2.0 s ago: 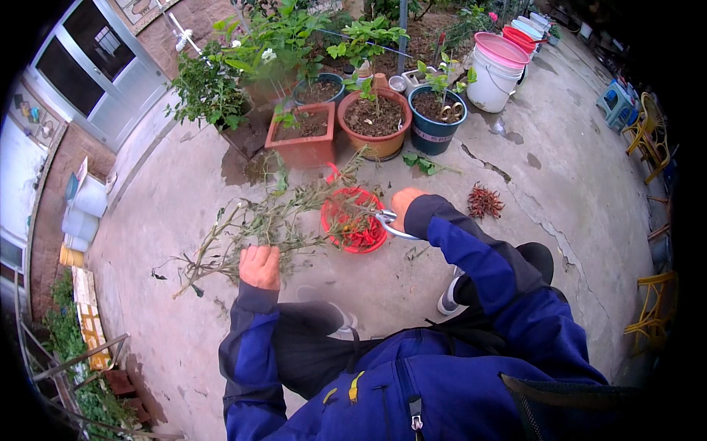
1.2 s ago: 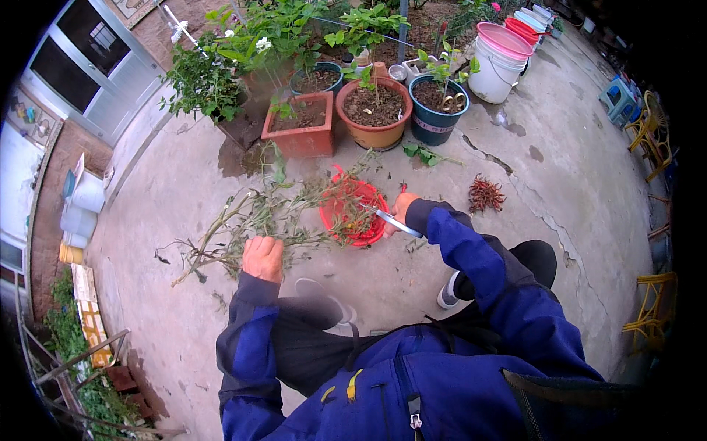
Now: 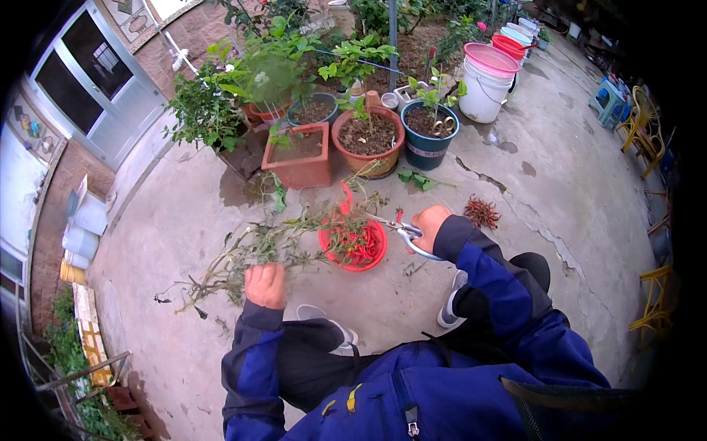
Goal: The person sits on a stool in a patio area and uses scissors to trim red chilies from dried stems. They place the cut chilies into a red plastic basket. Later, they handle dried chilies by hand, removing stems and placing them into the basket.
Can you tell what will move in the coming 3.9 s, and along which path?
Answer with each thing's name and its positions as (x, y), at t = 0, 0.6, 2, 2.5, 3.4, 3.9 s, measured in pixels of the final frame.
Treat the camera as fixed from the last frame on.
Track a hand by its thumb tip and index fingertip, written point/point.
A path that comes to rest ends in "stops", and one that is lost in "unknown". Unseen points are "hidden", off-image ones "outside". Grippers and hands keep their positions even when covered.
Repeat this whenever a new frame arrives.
metal scissors with gray-white handles: (402, 228) (379, 235) (360, 246) (352, 268) (386, 265) (383, 260)
wilted chili plant branch: (278, 243) (279, 236) (326, 240) (343, 247) (357, 263) (348, 270)
left hand: (279, 279)/(281, 267) (275, 275)/(278, 266) (290, 280)/(291, 272) (319, 262)/(321, 254) (328, 257)/(331, 251) (335, 258)/(336, 250)
right hand: (408, 248)/(421, 233) (375, 259)/(389, 259) (360, 271)/(369, 261) (352, 293)/(370, 285) (402, 283)/(414, 271) (401, 274)/(411, 262)

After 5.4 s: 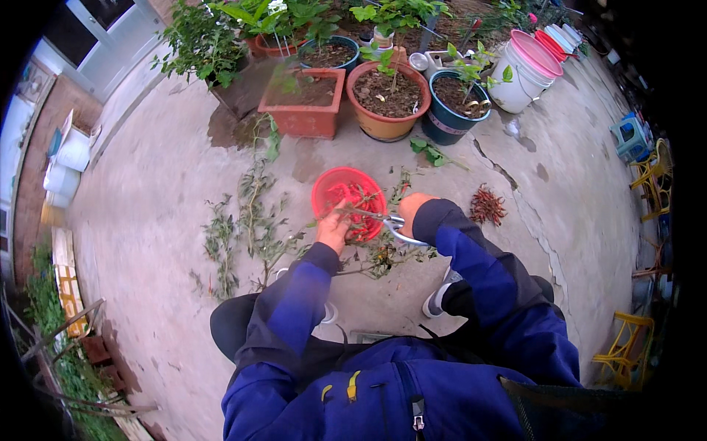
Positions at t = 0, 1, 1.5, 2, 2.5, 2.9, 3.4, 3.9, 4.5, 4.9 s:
metal scissors with gray-white handles: (390, 220) (393, 214) (397, 227) (402, 231) (405, 232) (404, 233) (395, 226) (463, 237) (450, 259) (483, 252)
wilted chili plant branch: (351, 240) (354, 240) (349, 238) (353, 238) (352, 239) (352, 238) (348, 239) (339, 230) (183, 180) (214, 227)
left hand: (349, 221)/(345, 198) (352, 225)/(344, 201) (351, 229)/(345, 205) (354, 237)/(360, 201) (358, 232)/(359, 205) (359, 235)/(358, 205) (351, 228)/(344, 201) (325, 207)/(327, 198) (135, 184)/(135, 175) (180, 210)/(176, 206)
right hand: (401, 234)/(410, 221) (403, 230)/(408, 220) (407, 242)/(417, 235) (415, 238)/(425, 230) (419, 239)/(429, 231) (422, 236)/(425, 231) (412, 231)/(416, 224) (455, 254)/(470, 250) (444, 278)/(459, 273) (470, 270)/(480, 273)

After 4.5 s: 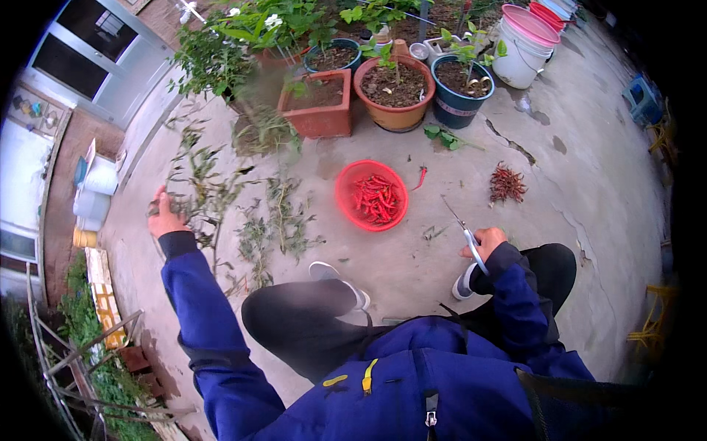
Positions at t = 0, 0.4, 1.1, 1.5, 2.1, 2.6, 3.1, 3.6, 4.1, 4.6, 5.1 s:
metal scissors with gray-white handles: (466, 233) (497, 221) (570, 194) (597, 195) (594, 184) (549, 310) (519, 285) (563, 271) (531, 329) (534, 255) (560, 267)
wilted chili plant branch: (208, 187) (230, 237) stops
red plastic basket: (371, 195) (371, 195) (371, 195) (371, 195) (371, 195) (371, 195) (371, 195) (371, 195) (370, 192) (432, 172) (453, 157)
single red chili: (422, 176) (422, 176) (422, 176) (422, 176) (412, 160) hidden hidden hidden hidden hidden hidden
green leafy vine: (527, 238) (527, 238) (527, 238) (527, 238) (527, 238) (527, 238) (523, 264) (543, 246) (526, 289) (524, 262) (529, 281)
left hand: (164, 195)/(163, 188) (208, 217)/(204, 215) (402, 208)/(401, 201) (418, 200)/(419, 187) (404, 172)/(405, 167) (369, 201)/(368, 190) (374, 282)/(377, 275) (326, 238)/(325, 244) (351, 228)/(351, 228) (405, 204)/(402, 200) (427, 199)/(421, 197)
right hand: (463, 252)/(478, 246) (486, 240)/(497, 243) (555, 207)/(556, 214) (593, 209)/(582, 213) (591, 196)/(580, 196) (540, 307)/(545, 317) (515, 277)/(513, 283) (555, 267)/(552, 271) (523, 327)/(525, 338) (525, 258)/(533, 264) (555, 274)/(554, 279)

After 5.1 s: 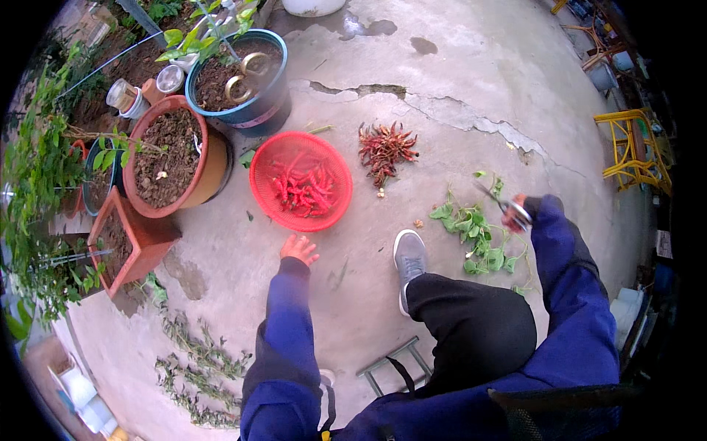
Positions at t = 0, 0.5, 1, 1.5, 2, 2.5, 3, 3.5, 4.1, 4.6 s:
metal scissors with gray-white handles: (508, 205) (504, 259) (341, 284) (298, 332) (288, 359) (267, 420) (269, 408) (277, 421) (281, 400) (284, 410)
string of dried chilies: (386, 151) (386, 151) (386, 151) (368, 153) (409, 137) (521, 116) (453, 348) outside outside outside
left hand: (302, 239)/(295, 234) (332, 291)/(339, 284) (325, 269)/(335, 252) (288, 320)/(296, 310) (275, 350)/(280, 338) (252, 414)/(251, 400) (258, 402)/(255, 387) (263, 422)/(253, 392) (271, 394)/(258, 370) (277, 405)/(270, 380)
right hand: (507, 219)/(508, 223) (499, 270)/(502, 273) (354, 291)/(349, 279) (376, 140)/(376, 134) (443, 115)/(439, 117) (560, 35)/(550, 33) (552, 208)/(535, 200) outside outside outside

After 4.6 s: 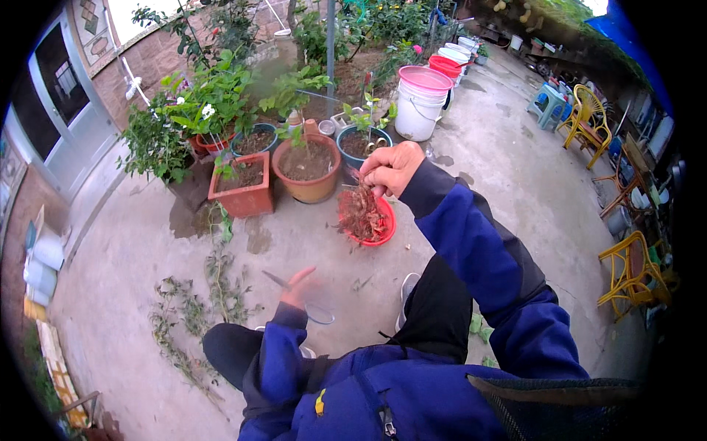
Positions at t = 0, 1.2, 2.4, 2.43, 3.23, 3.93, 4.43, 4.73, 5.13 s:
metal scissors with gray-white handles: (300, 295) (275, 275) (278, 248) (282, 247) (366, 255) (333, 302) (336, 265) (338, 248) (334, 229)
string of dried chilies: (360, 214) (339, 241) (306, 227) (307, 227) (320, 244) (283, 227) (271, 281) (277, 275) (262, 289)
left hand: (307, 278)/(311, 268) (266, 260)/(277, 234) (279, 229)/(285, 197) (283, 228)/(288, 197) (269, 239)/(282, 211) (202, 228)/(225, 192) (215, 262)/(213, 236) (243, 271)/(244, 257) (258, 274)/(260, 269)
right hand: (373, 176)/(365, 176) (404, 220)/(398, 218) (339, 259)/(338, 239) (335, 259)/(333, 238) (360, 278)/(363, 276) (328, 300)/(331, 322) (325, 282)/(324, 284) (326, 270)/(328, 268) (322, 256)/(330, 254)

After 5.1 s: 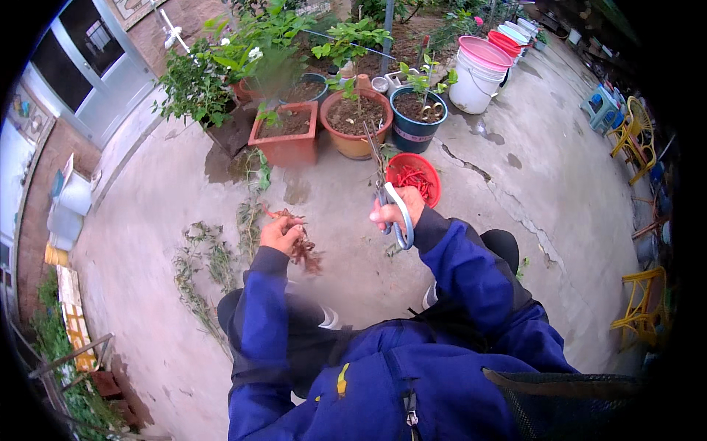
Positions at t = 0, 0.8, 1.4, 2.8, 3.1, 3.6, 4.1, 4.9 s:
metal scissors with gray-white handles: (387, 190) (380, 215) (376, 176) (379, 225) (352, 261) (337, 259) (345, 246) (352, 227)
string of dried chilies: (299, 245) (315, 197) (324, 234) (308, 238) (304, 248) (307, 227) (317, 237) (318, 212)
left hand: (296, 227)/(299, 222) (250, 194)/(270, 174) (305, 244)/(289, 223) (280, 215)/(287, 210) (278, 214)/(279, 204) (284, 208)/(286, 205) (280, 211)/(297, 214) (279, 197)/(299, 192)
right hand: (371, 217)/(378, 216) (372, 211)/(365, 222) (352, 196)/(352, 187) (379, 240)/(376, 251) (356, 272)/(358, 287) (339, 266)/(339, 288) (345, 252)/(340, 272) (350, 237)/(349, 251)

